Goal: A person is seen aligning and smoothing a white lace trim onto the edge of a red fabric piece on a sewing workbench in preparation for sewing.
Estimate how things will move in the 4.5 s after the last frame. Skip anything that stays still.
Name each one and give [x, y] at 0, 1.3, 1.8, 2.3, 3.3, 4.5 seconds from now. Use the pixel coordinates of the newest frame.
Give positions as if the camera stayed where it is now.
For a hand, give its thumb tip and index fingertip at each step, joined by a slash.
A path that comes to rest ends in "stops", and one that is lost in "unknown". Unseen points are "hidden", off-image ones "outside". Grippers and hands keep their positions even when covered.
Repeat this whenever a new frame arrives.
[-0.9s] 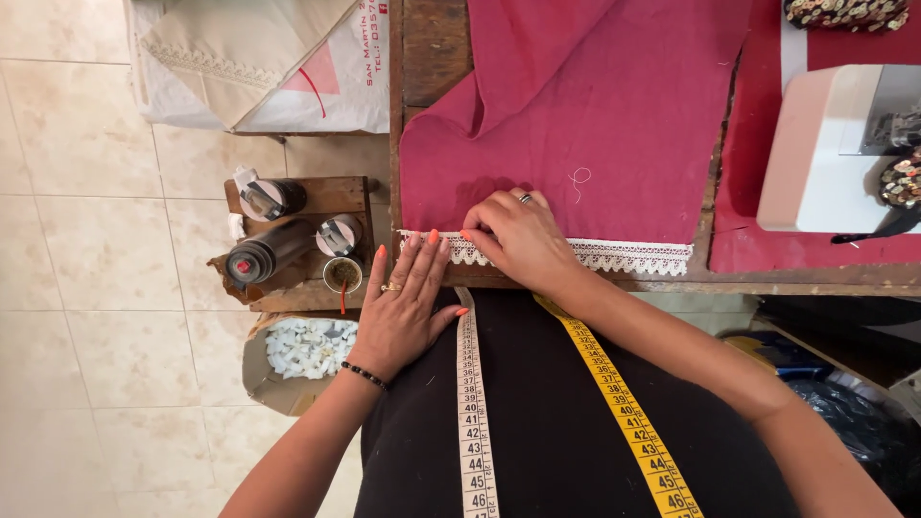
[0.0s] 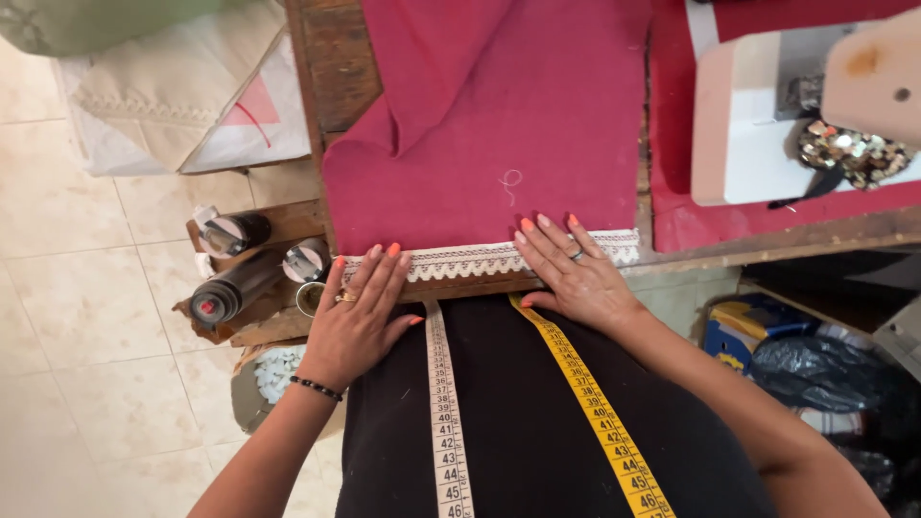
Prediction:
white lace trim: [482, 260] [506, 261] [506, 261] [506, 261] [506, 261] hidden
gold sequined piece with black strap: [849, 152] [849, 152] [849, 152] [871, 166] outside hidden
left hand: [424, 318]/[411, 258] [448, 273]/[430, 225] [671, 179]/[696, 147] [863, 205]/[859, 163] [842, 192]/[852, 169] [677, 264]/[705, 255]
right hand: [512, 306]/[513, 238] [628, 253]/[634, 221] [836, 206]/[890, 186] outside outside [594, 352]/[593, 346]

